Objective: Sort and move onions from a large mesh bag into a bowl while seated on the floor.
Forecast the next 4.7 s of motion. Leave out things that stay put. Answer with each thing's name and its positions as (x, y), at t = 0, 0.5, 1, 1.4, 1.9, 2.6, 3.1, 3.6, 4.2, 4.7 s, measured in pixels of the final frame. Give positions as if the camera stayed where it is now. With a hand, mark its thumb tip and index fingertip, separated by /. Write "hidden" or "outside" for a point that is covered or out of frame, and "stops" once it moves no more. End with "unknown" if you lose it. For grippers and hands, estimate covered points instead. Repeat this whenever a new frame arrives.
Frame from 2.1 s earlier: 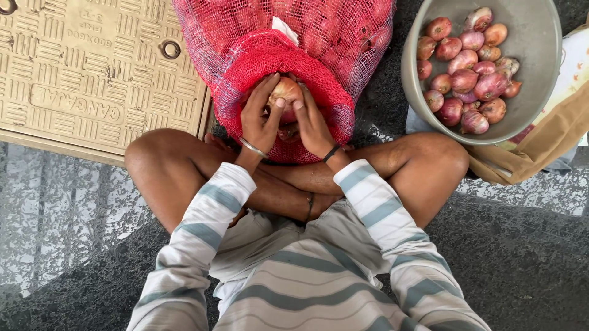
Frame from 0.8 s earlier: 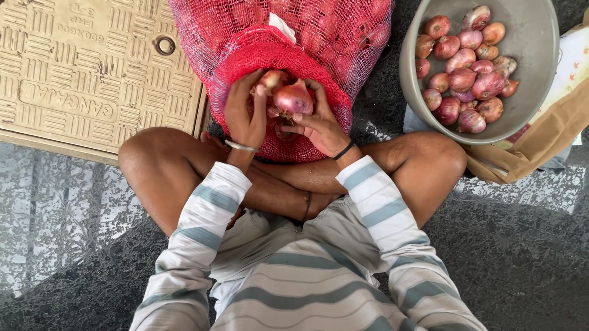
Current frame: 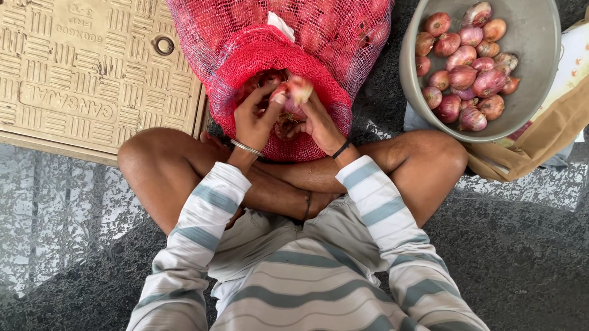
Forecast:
large red onion: (294, 98) (292, 112) (305, 101) (305, 98) (297, 97) (311, 95) (304, 97) (302, 102) (302, 107) (278, 110)
left hand: (282, 99)/(276, 84) (271, 104)/(254, 85) (286, 108)/(279, 107) (279, 105)/(262, 91) (290, 104)/(282, 99) (252, 95)/(250, 91) (290, 102)/(286, 99) (280, 96)/(270, 100) (271, 97)/(274, 95) (253, 96)/(280, 90)
right hand: (305, 95)/(294, 74) (305, 94)/(293, 92) (329, 83)/(293, 94) (334, 83)/(295, 86) (323, 89)/(292, 87) (334, 76)/(301, 89) (329, 83)/(297, 95) (325, 84)/(292, 96) (305, 107)/(321, 89) (308, 88)/(283, 102)

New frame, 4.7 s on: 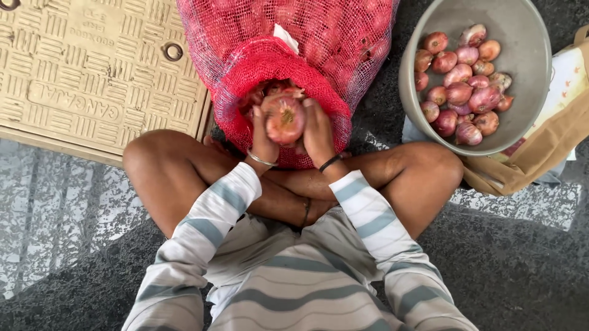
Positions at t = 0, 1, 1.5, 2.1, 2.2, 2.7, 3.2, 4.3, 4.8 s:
large red onion: (284, 120) (280, 122) (277, 108) (279, 112) (278, 113) (339, 129) (485, 126) (455, 125) (455, 125)
small spoiled onion: (289, 140) (289, 140) (289, 140) (289, 140) (289, 140) (289, 140) (289, 140) (267, 111) (246, 107)
left hand: (261, 107)/(286, 102) (276, 105)/(274, 88) (262, 97)/(273, 88) (254, 93)/(271, 98) (255, 94)/(267, 97) (295, 119)/(298, 123) (299, 153)/(295, 141) (112, 128)/(113, 102) (116, 130)/(127, 102)
right hand: (314, 100)/(289, 113) (285, 117)/(287, 115) (283, 131)/(293, 98) (276, 141)/(286, 90) (276, 140)/(285, 93) (364, 113)/(343, 104) (497, 103)/(506, 101) (254, 132)/(258, 85) (183, 98)/(170, 74)

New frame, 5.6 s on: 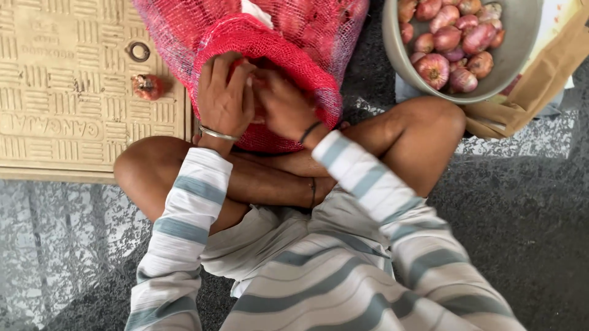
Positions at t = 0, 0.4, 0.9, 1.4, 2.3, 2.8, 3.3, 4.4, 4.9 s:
medium orange-pink onion: hidden hidden (277, 98) (271, 112) (263, 105) (238, 85) (259, 104) (261, 101) (266, 107)
left hand: (247, 78)/(250, 64) (278, 118)/(279, 107) (255, 80)/(282, 95) (258, 92)/(272, 106) (247, 78)/(265, 88) (243, 76)/(232, 84) (241, 75)/(263, 83) (240, 78)/(259, 82) (246, 85)/(269, 90)
right hand: (256, 106)/(248, 77) (304, 106)/(293, 83) (274, 111)/(284, 83) (276, 99)/(277, 100) (279, 108)/(270, 96) (282, 119)/(280, 119) (267, 116)/(273, 103) (284, 87)/(278, 85) (276, 87)/(281, 90)

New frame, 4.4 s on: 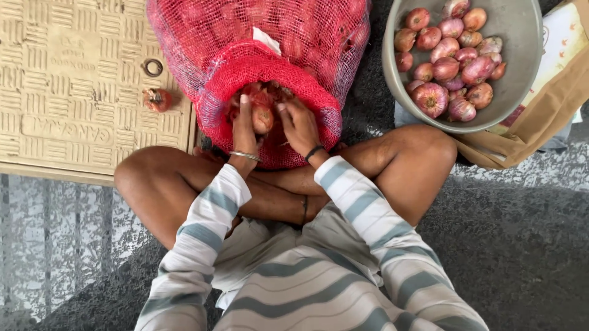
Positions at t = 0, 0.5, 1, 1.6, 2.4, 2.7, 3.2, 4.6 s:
medium orange-pink onion: (261, 119) (265, 125) (260, 124) (259, 121) (276, 120) (342, 88) hidden (459, 79)
left hand: (241, 98)/(261, 100) (247, 104)/(270, 109) (234, 101)/(268, 119) (235, 97)/(268, 111) (262, 108)/(262, 105) (285, 122)/(271, 106) (301, 152)/(304, 141) (218, 101)/(221, 68)
right hand: (282, 107)/(278, 104) (274, 107)/(280, 109) (269, 119)/(268, 112) (268, 114)/(267, 111) (272, 139)/(276, 92) (327, 105)/(344, 70) unknown

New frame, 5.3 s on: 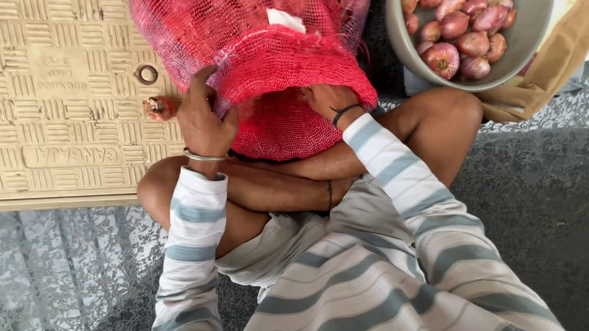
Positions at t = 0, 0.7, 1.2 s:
red mesh onion bag: (262, 51) (247, 53) (247, 53)
left hand: (228, 105)/(213, 68) (250, 106)/(269, 105) (258, 107)/(268, 105)
right hand: (303, 88)/(306, 76) (279, 120)/(272, 104) (278, 99)/(278, 98)

